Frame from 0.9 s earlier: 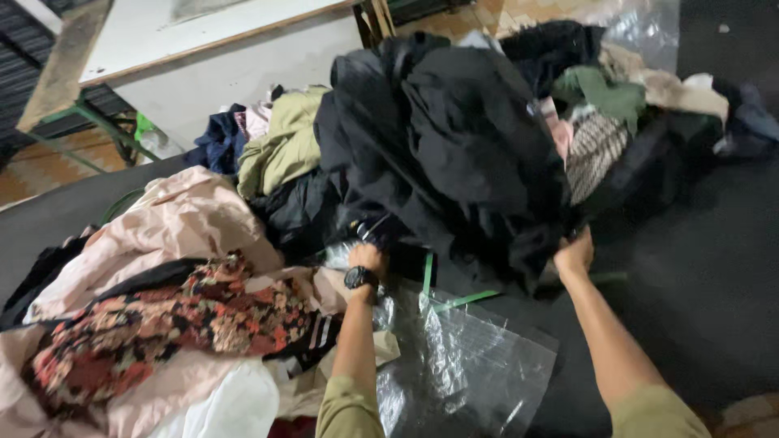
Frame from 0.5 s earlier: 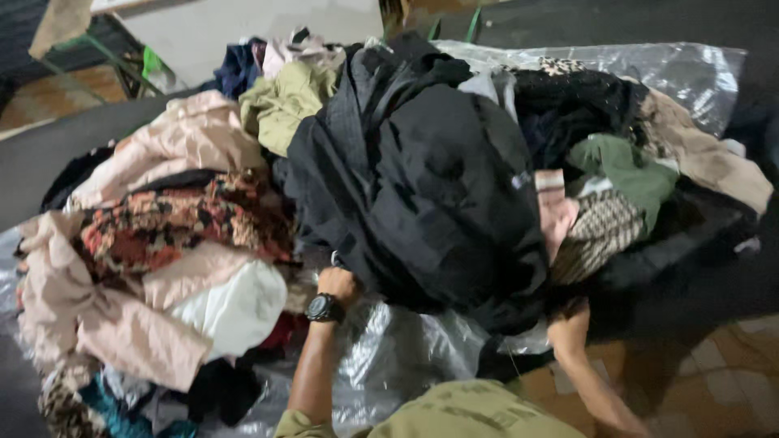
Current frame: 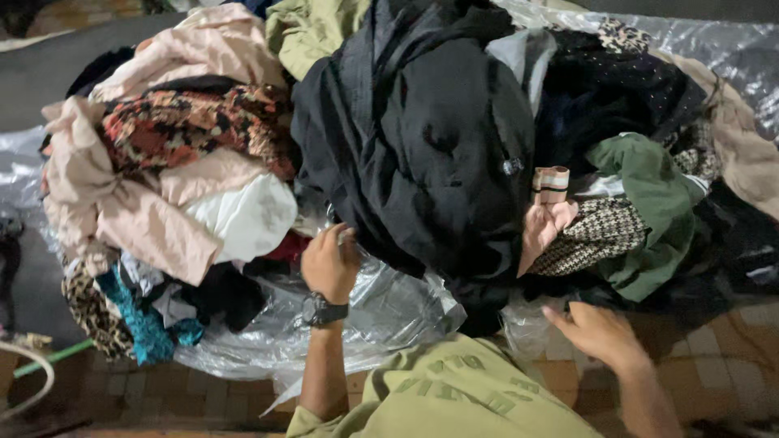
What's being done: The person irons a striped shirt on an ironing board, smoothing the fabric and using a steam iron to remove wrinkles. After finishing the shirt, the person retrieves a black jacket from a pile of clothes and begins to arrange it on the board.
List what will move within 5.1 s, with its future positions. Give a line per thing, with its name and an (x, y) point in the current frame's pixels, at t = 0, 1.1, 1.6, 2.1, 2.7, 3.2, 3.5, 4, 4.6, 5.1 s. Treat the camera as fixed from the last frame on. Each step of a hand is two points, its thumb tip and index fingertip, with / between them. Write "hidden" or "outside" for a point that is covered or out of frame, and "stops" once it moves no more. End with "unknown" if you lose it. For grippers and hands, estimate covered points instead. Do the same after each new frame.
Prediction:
black jacket: (414, 152) (363, 229) outside outside outside outside outside outside outside outside
left hand: (355, 237)/(345, 229) (254, 405)/(270, 391) outside outside outside outside outside outside outside outside
right hand: (549, 317)/(566, 306) (428, 295)/(429, 247) (290, 344)/(302, 317) outside outside outside outside outside (32, 205)/(23, 188) outside/(8, 260)

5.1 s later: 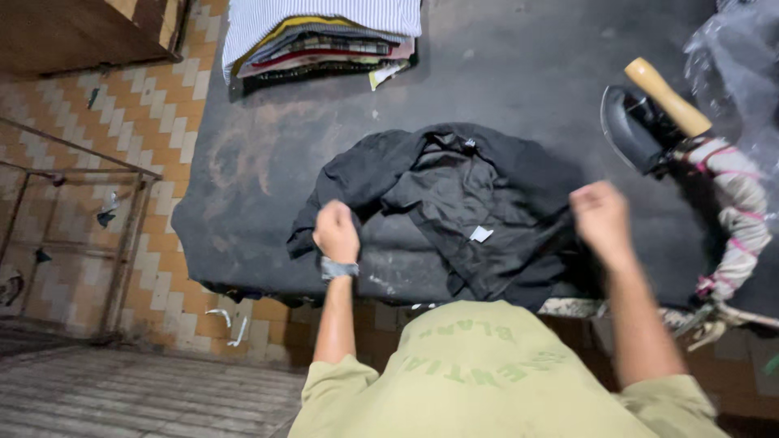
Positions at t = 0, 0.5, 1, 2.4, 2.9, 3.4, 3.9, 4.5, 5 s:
black jacket: (450, 207) (458, 227) (459, 183) (463, 189) (465, 194) (465, 191) (465, 198) (468, 195) (460, 199)
left hand: (341, 209)/(338, 206) (206, 131)/(198, 123) (306, 202)/(276, 204) (353, 258)/(358, 237) (430, 271)/(415, 247) (436, 271)/(430, 256) (401, 252)/(400, 244) (349, 243)/(329, 233) (308, 205)/(290, 198)
right hand: (581, 194)/(585, 199) (739, 104)/(743, 101) (619, 204)/(659, 200) (577, 265)/(568, 248) (530, 258)/(551, 251) (531, 258)/(544, 246) (466, 282)/(466, 268) (572, 248)/(595, 246) (609, 233)/(619, 233)

